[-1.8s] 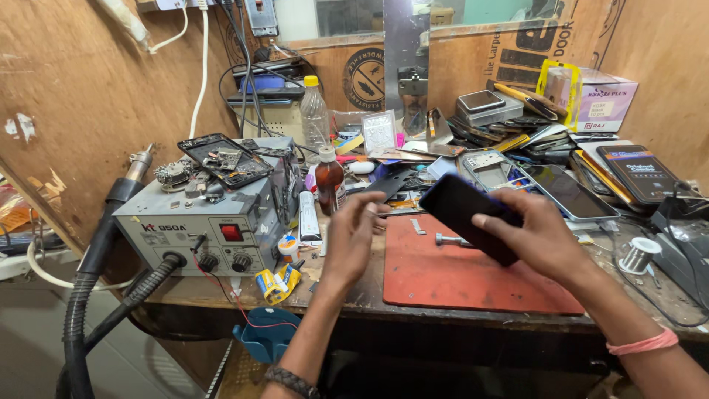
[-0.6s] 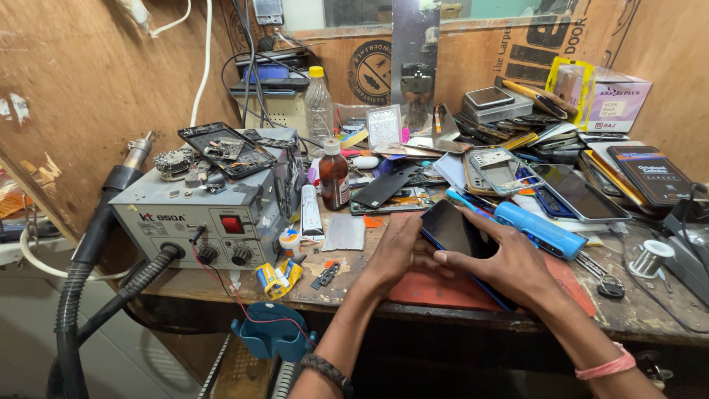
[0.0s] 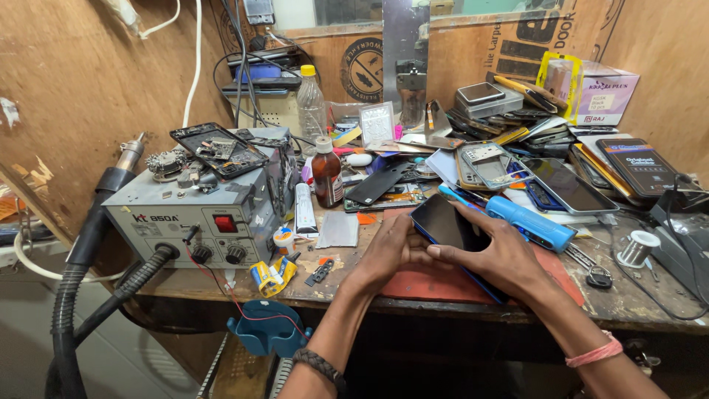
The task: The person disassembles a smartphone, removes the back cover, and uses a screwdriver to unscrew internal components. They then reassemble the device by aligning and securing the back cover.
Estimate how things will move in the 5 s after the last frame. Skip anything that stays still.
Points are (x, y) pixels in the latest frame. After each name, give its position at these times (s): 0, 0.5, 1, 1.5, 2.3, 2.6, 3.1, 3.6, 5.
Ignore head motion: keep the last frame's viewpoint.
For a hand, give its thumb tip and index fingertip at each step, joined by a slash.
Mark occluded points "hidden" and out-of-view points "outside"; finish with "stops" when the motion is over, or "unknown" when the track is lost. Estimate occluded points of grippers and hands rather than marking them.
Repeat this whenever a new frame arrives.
left hand: (410, 212)/(440, 223) (409, 213)/(436, 226) (403, 209)/(437, 221) (418, 223)/(427, 202) (416, 220)/(427, 208) (411, 217)/(426, 212) (414, 216)/(427, 218) (407, 210)/(426, 211) (454, 225)/(462, 235)
right hand: (435, 256)/(455, 203) (434, 258)/(455, 199) (435, 263)/(449, 204) (432, 252)/(441, 198) (434, 275)/(437, 206) (432, 272)/(434, 210) (438, 273)/(432, 212) (438, 269)/(435, 208) (439, 183)/(469, 220)

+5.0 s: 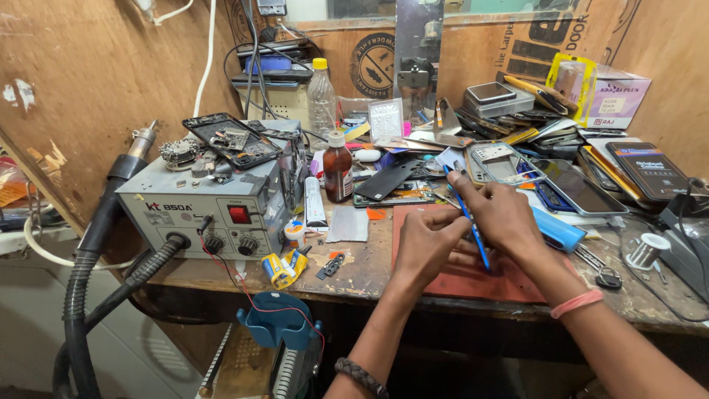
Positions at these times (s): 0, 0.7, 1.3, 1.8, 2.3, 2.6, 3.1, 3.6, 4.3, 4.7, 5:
smartphone body with black screen: (470, 217) (471, 207) (504, 209) (520, 226) (522, 230) (520, 235) (518, 237) (517, 237) (512, 241) (511, 243) (513, 249)
blue phone back frame: (468, 217) (461, 217) (486, 223) (486, 218) (435, 197) (419, 195) (414, 227) (418, 221) stops
left hand: (468, 220)/(475, 230) (481, 238)/(475, 226) (467, 232)/(460, 215) (446, 222)/(451, 210) (402, 196)/(402, 186) (369, 221)/(374, 203) (350, 233)/(372, 214) (398, 221)/(405, 211) (441, 230)/(443, 219) (411, 225)/(415, 210) (365, 214)/(365, 198)
right hand: (452, 178)/(480, 216) (447, 179)/(479, 206) (522, 163)/(485, 192) (553, 178)/(485, 197) (555, 181)/(486, 201) (550, 182)/(482, 205) (540, 184)/(476, 207) (541, 182)/(475, 205) (528, 186)/(475, 210) (516, 198)/(476, 218) (497, 226)/(479, 230)

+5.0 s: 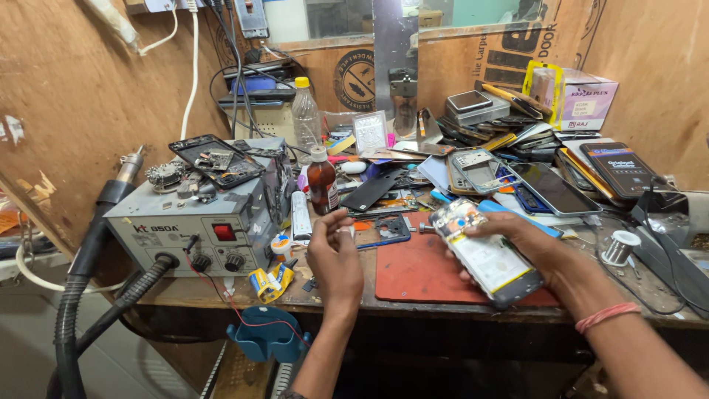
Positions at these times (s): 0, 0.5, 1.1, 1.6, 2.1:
smartphone body with black screen: (486, 254) (469, 272) (452, 262) (459, 264) (459, 264)
small grey screwdriver: (430, 228) (430, 228) (430, 228) (430, 228) (454, 227)
left hand: (344, 227)/(345, 211) (326, 228)/(327, 217) (357, 233)/(360, 225) (390, 247)/(397, 243) (375, 245)/(381, 230)
right hand: (471, 233)/(457, 237) (443, 263)/(438, 235) (444, 265)/(425, 239) (510, 207)/(493, 194) (451, 228)/(451, 216)

